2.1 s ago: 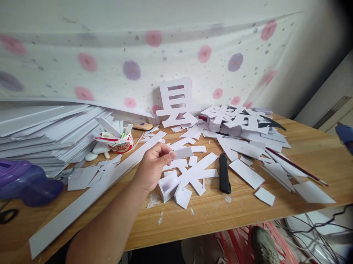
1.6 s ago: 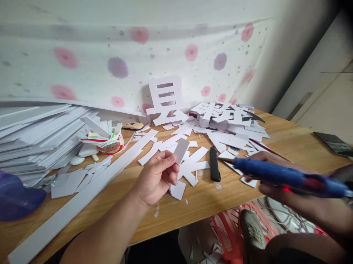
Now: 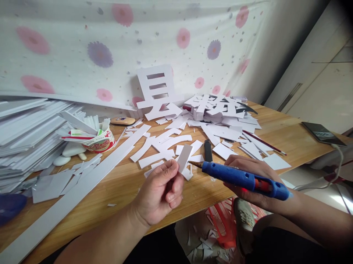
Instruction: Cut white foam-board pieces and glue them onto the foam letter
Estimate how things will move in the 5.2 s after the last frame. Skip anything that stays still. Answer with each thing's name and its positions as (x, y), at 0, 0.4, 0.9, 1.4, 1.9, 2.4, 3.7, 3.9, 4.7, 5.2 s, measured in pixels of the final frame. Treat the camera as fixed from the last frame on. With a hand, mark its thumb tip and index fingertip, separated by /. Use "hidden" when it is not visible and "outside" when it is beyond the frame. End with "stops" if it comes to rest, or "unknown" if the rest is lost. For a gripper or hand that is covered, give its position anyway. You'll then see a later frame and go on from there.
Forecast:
small white foam-board rectangle: (184, 158) (186, 160) (189, 164) (195, 178) (196, 180) (194, 178) hidden hidden (192, 166) (175, 186)
blue hot glue gun: (243, 180) (249, 172) (255, 170) (265, 171) (262, 172) (270, 177) (295, 124) (286, 128) (291, 138) (291, 138)
left hand: (181, 164)/(174, 177) (182, 166)/(176, 175) (183, 170)/(179, 172) (189, 180)/(184, 186) stops
right hand: (228, 187)/(231, 185) (231, 178)/(236, 178) (235, 177)/(241, 177) (247, 182)/(251, 182) (244, 182)/(256, 186) (251, 186)/(262, 188) (287, 127)/(292, 126) (282, 129)/(287, 128) (194, 175)/(194, 173) (179, 187)/(182, 189)

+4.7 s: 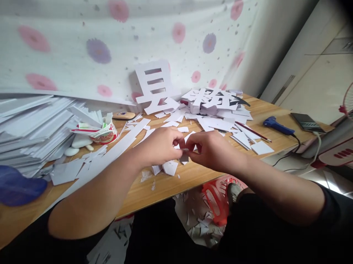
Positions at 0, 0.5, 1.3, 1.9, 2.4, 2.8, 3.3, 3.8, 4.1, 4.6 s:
small white foam-board rectangle: (185, 150) (172, 167) (168, 170) stops
left hand: (181, 153)/(183, 152) (162, 164)/(167, 160) (166, 163)/(166, 164) stops
right hand: (186, 156)/(186, 155) (175, 168)/(177, 170) (172, 171)/(176, 175) stops

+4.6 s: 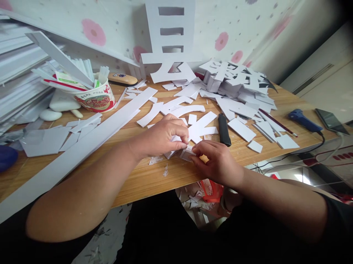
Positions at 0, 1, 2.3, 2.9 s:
small white foam-board rectangle: (188, 153) (191, 151) (189, 162) (152, 154)
white foam letter with glued side walls: (178, 122) (178, 122) (171, 112) (159, 93)
left hand: (187, 144)/(186, 147) (176, 142)/(180, 122) (166, 157)/(171, 134) (129, 138)/(126, 112)
right hand: (193, 155)/(197, 160) (260, 131)/(260, 131) (204, 144)/(196, 145) (225, 140)/(221, 144)

